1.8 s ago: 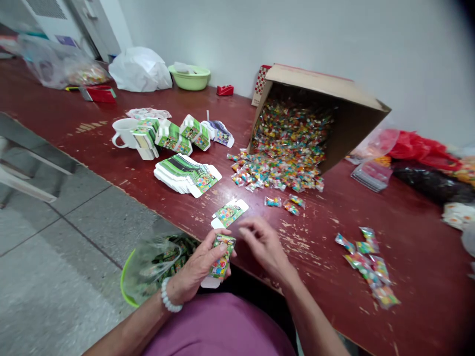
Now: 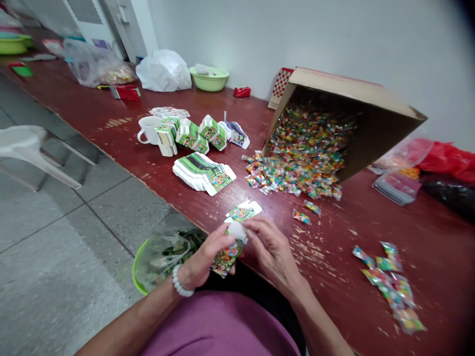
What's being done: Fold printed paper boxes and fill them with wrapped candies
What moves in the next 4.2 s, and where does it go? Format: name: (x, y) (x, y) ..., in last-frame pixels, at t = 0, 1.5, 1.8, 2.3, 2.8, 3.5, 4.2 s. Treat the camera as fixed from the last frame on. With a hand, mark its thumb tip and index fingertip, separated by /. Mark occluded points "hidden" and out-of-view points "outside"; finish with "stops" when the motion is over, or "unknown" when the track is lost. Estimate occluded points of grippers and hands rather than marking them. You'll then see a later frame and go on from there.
green printed paper box: (228, 252) (222, 260) (217, 255) (205, 226) hidden hidden hidden
green printed paper box: (243, 212) (243, 212) (243, 212) (243, 212) (234, 216) (232, 226) (219, 243)
left hand: (237, 237)/(244, 235) (229, 231)/(242, 227) (222, 224)/(241, 230) (207, 199)/(221, 198) (192, 235)/(195, 224) (229, 219)/(230, 206) (236, 268)/(241, 260)
right hand: (250, 234)/(243, 232) (230, 248)/(231, 248) (230, 240)/(229, 246) (204, 239)/(204, 204) (235, 227)/(241, 209) (246, 214)/(255, 209) (234, 221)/(237, 212)

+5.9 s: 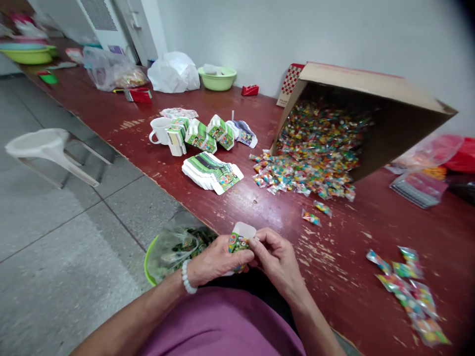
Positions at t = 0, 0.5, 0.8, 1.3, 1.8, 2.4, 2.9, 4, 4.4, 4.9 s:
green printed paper box: (239, 243) (242, 246) (241, 258) (243, 258) (244, 255) (251, 255) (208, 280) (230, 252) (230, 257) (230, 256)
left hand: (255, 256)/(251, 262) (246, 243)/(240, 224) (246, 243)/(244, 238) (244, 235)/(251, 237) (243, 229)/(258, 242) (254, 243)/(257, 241) (205, 280)/(212, 266) (231, 227)/(244, 238) (238, 233)/(243, 233) (233, 228)/(244, 226)
right hand: (252, 240)/(252, 250) (254, 239)/(255, 230) (254, 240)/(255, 238) (256, 240)/(253, 242) (251, 237)/(252, 240) (278, 228)/(272, 225) (301, 221)/(305, 221) (249, 250)/(244, 241) (244, 250)/(242, 252) (245, 247)/(244, 250)

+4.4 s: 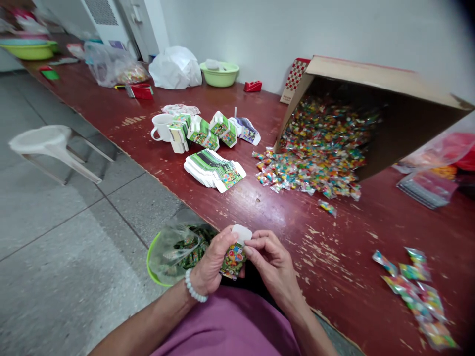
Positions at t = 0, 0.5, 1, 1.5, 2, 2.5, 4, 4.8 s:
green printed paper box: (234, 256) (234, 256) (237, 256) (227, 249) hidden hidden hidden hidden
green printed paper box: hidden hidden hidden hidden hidden (229, 174) (241, 241) (247, 244)
left hand: (241, 232)/(245, 232) (236, 227)/(247, 224) (244, 230)/(258, 235) (234, 225)/(240, 223) (203, 225)/(209, 218) (234, 183)/(227, 172) (247, 258)/(259, 258) (258, 263)/(263, 269)
right hand: (247, 249)/(245, 251) (248, 246)/(247, 249) (244, 241)/(246, 245) (222, 269)/(232, 230) (212, 258)/(221, 218) (238, 242)/(235, 234) (260, 219)/(253, 225) (258, 245)/(256, 233)

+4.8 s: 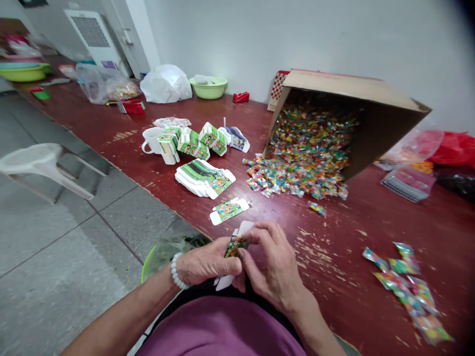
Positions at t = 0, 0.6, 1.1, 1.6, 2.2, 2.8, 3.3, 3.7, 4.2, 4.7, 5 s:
green printed paper box: (235, 251) (237, 264) (242, 243) (239, 256) (235, 262) (236, 265) (234, 263) (227, 256) (232, 240) (238, 269) (238, 265)
colorful wrapped candy: (318, 209) (318, 209) (318, 209) (318, 209) (318, 209) (318, 209) (318, 209) (316, 207) (275, 226) hidden hidden
left hand: (243, 269)/(252, 276) (254, 291)/(250, 284) (251, 255)/(249, 249) (244, 248)/(243, 236) (241, 239)/(239, 237) (238, 234)/(256, 237) (239, 232)/(250, 233) (239, 247)/(236, 237) (228, 229)/(221, 221) (240, 278)/(247, 257) (245, 275)/(251, 257)
right hand: (247, 251)/(244, 240) (245, 268)/(245, 258) (253, 238)/(250, 246) (252, 241)/(251, 241) (249, 243)/(250, 247) (245, 242)/(246, 246) (243, 251)/(238, 247) (317, 203)/(320, 201) (280, 227)/(285, 228) (257, 255)/(253, 257) (258, 254)/(245, 252)

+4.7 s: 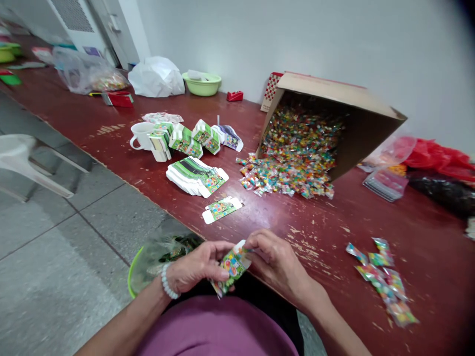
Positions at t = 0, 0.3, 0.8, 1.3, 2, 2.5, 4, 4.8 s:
green printed paper box: (231, 267) (231, 263) (222, 256) (224, 259) (221, 261) (203, 241) hidden hidden
green printed paper box: (222, 209) (222, 209) (222, 209) (222, 209) (222, 209) (222, 209) (210, 234) (209, 241)
left hand: (233, 276)/(239, 255) (237, 273)/(243, 255) (225, 229)/(236, 242) (225, 231)/(237, 231) (229, 233)/(242, 236) (207, 215)/(218, 215) (221, 248)/(226, 253) (218, 246)/(223, 263)
right hand: (250, 253)/(246, 255) (251, 252)/(238, 251) (240, 250)/(236, 248) (236, 246)/(234, 247) (232, 250)/(231, 252) (198, 258)/(201, 217) (229, 224)/(231, 211) (222, 240)/(222, 234)

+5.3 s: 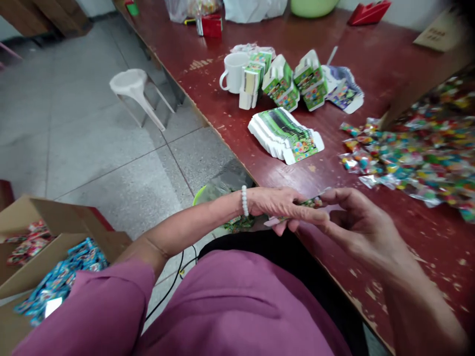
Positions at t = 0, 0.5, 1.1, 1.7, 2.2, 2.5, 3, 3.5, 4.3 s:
green printed paper box: (306, 206) (302, 180) (299, 202) (312, 233) (314, 243) (316, 240) (319, 239) (314, 240) (263, 252)
left hand: (338, 226)/(305, 226) (314, 205)/(305, 198) (305, 213)/(301, 176) (325, 217)/(320, 214) (324, 206)/(332, 215) (330, 206)/(339, 220) (335, 208)/(344, 230) (336, 211)/(335, 213) (262, 254)/(268, 242)

